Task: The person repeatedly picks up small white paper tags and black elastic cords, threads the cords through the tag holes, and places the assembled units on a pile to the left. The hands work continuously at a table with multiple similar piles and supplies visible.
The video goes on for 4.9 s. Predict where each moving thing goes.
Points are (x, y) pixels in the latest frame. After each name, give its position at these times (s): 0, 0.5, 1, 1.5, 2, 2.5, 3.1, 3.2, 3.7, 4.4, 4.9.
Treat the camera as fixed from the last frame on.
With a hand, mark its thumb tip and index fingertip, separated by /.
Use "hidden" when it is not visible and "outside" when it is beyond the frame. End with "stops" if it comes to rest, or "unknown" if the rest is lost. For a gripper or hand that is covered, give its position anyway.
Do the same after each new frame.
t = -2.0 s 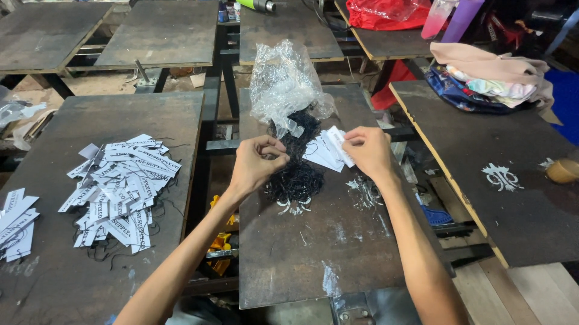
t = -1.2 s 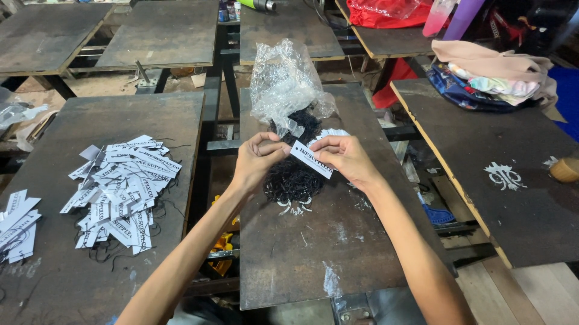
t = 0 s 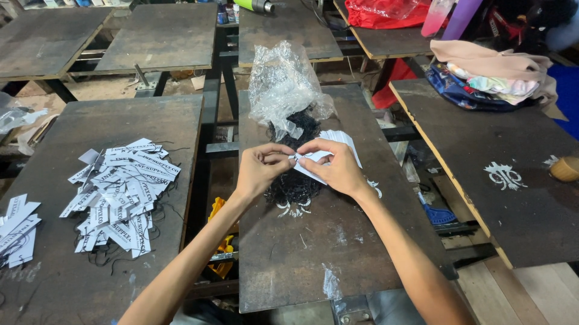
white printed paper tag: (309, 169) (309, 168) (301, 156) (294, 143) (287, 134) (224, 96) (136, 125) (132, 130) hidden hidden hidden
black elastic cord: (294, 158) (298, 155) (314, 138) (312, 130) hidden hidden hidden hidden hidden hidden hidden
left hand: (295, 164)/(293, 152) (297, 164)/(296, 152) (285, 151)/(282, 139) (276, 140)/(275, 134) (265, 132)/(265, 127) (208, 102)/(203, 97) (125, 126)/(131, 126) (120, 128)/(134, 136) (107, 136)/(123, 144) (243, 137)/(241, 138) (300, 175)/(301, 159)
right hand: (300, 162)/(296, 151) (305, 149)/(304, 153) (346, 120)/(345, 126) (356, 114)/(356, 120) (359, 116)/(360, 118) (329, 138)/(330, 133) (337, 135)/(337, 131) (340, 134)/(338, 132) (323, 155)/(323, 153) (314, 151)/(312, 150) (313, 140)/(308, 142)

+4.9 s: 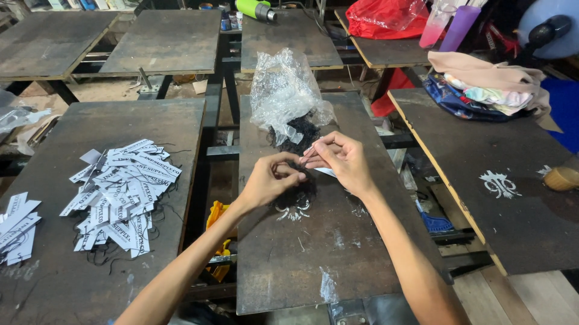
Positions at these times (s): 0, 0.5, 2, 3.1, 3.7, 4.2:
white printed paper tag: hidden hidden hidden (321, 143) (310, 142) (308, 146)
black elastic cord: (301, 162) (303, 156) (288, 160) (287, 160) (295, 165) (297, 165)
left hand: (303, 178)/(304, 162) (285, 161)/(290, 155) (285, 162)/(285, 154) (284, 161)/(286, 153) (294, 162)/(298, 160) (296, 166)/(301, 163)
right hand: (316, 144)/(311, 145) (320, 144)/(320, 148) (355, 156)/(355, 152) (327, 146)/(330, 132) (312, 150)/(312, 142) (308, 153)/(308, 144)

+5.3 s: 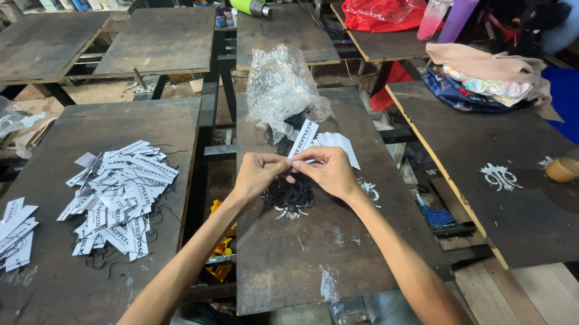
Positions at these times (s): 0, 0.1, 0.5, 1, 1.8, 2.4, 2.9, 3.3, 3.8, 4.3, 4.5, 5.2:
white printed paper tag: (303, 140) (303, 140) (297, 133) (289, 134) (283, 129) (184, 88) (113, 122) (117, 132) (123, 146) stops
black elastic cord: (291, 162) (292, 162) (294, 152) (300, 144) hidden hidden hidden hidden hidden hidden hidden hidden
left hand: (291, 160)/(295, 160) (293, 161)/(295, 159) (283, 155)/(288, 153) (271, 154)/(279, 155) (265, 148)/(271, 150) (182, 109)/(184, 109) (124, 133)/(125, 138) (115, 139)/(121, 153) (207, 136)/(203, 136) (270, 173)/(270, 168) (276, 178)/(275, 170) (271, 165)/(268, 162)
right hand: (293, 164)/(290, 156) (294, 163)/(291, 156) (310, 143)/(309, 143) (343, 122)/(342, 121) (341, 130)/(340, 128) (323, 143)/(322, 139) (323, 140)/(322, 136) (343, 132)/(342, 129) (337, 145)/(335, 141) (291, 170)/(289, 169) (286, 174)/(283, 172) (291, 173)/(291, 171)

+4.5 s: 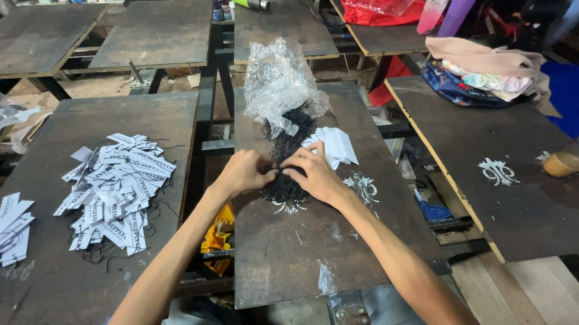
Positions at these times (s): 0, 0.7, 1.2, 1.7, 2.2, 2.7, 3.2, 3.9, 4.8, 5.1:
black elastic cord: hidden (287, 165) (307, 149) (315, 138) (320, 150) (328, 135) (302, 151) (282, 170) (288, 161) (284, 160)
left hand: (276, 174)/(274, 165) (270, 160)/(268, 157) (263, 158)/(260, 157) (290, 179)/(289, 172) (266, 166)/(263, 169) (261, 160)/(257, 157) (290, 150)/(307, 170) (278, 144)/(281, 142) (289, 159)/(288, 153) (284, 157)/(285, 153)
right hand: (286, 169)/(283, 167) (291, 168)/(291, 166) (315, 131)/(314, 129) (327, 126)/(327, 125) (336, 121)/(337, 113) (340, 121)/(341, 111) (316, 139)/(312, 134) (291, 201)/(283, 197) (343, 152)/(346, 147) (351, 149)/(349, 145)

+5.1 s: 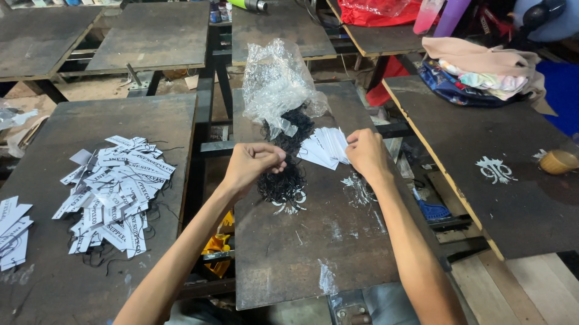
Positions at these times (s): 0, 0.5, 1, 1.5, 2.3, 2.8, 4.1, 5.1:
white printed paper tag: hidden (337, 133) (308, 137) (303, 139) (301, 139) (302, 141) (288, 134) (282, 128)
black elastic cord: (283, 159) (280, 155) (285, 156) (289, 159) (287, 158) (289, 158) (302, 141) hidden
left hand: (284, 156)/(285, 152) (282, 154)/(284, 151) (285, 153)/(289, 154) (290, 157)/(294, 157) (286, 156)/(290, 157) (287, 159)/(292, 158) (270, 146)/(275, 151) (259, 141)/(265, 147)
right hand: (350, 148)/(348, 144) (339, 144)/(349, 126) (308, 146)/(307, 135) (302, 147)/(304, 137) (304, 148)/(325, 128) (296, 159)/(291, 153) (337, 127)/(336, 128) (346, 124)/(344, 122)

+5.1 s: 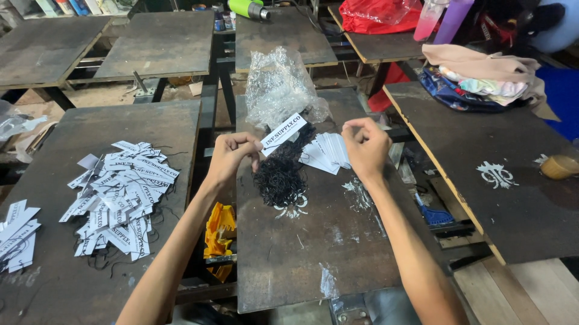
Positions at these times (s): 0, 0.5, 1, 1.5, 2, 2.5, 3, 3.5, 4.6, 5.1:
white printed paper tag: (283, 134) (285, 146) (283, 153) (273, 123) (223, 103) (138, 125) (132, 134) (124, 146) stops
black elastic cord: hidden hidden hidden hidden hidden hidden hidden (294, 201) (301, 172) (294, 175)
left hand: (261, 146)/(267, 153) (260, 151)/(268, 155) (267, 160)/(268, 165) (251, 139)/(257, 141) (209, 122)/(215, 121) (136, 140)/(138, 146) (117, 154)/(129, 155) (206, 132)/(204, 133) (297, 182)/(302, 181) (284, 158)/(288, 147)
right hand: (346, 130)/(344, 128) (329, 137)/(327, 135) (332, 133)/(330, 131) (318, 145)/(316, 144) (323, 143)/(321, 141) (325, 143)/(322, 140) (324, 141)/(323, 140) (298, 204)/(297, 201) (308, 152)/(308, 153) (297, 194)/(294, 195)

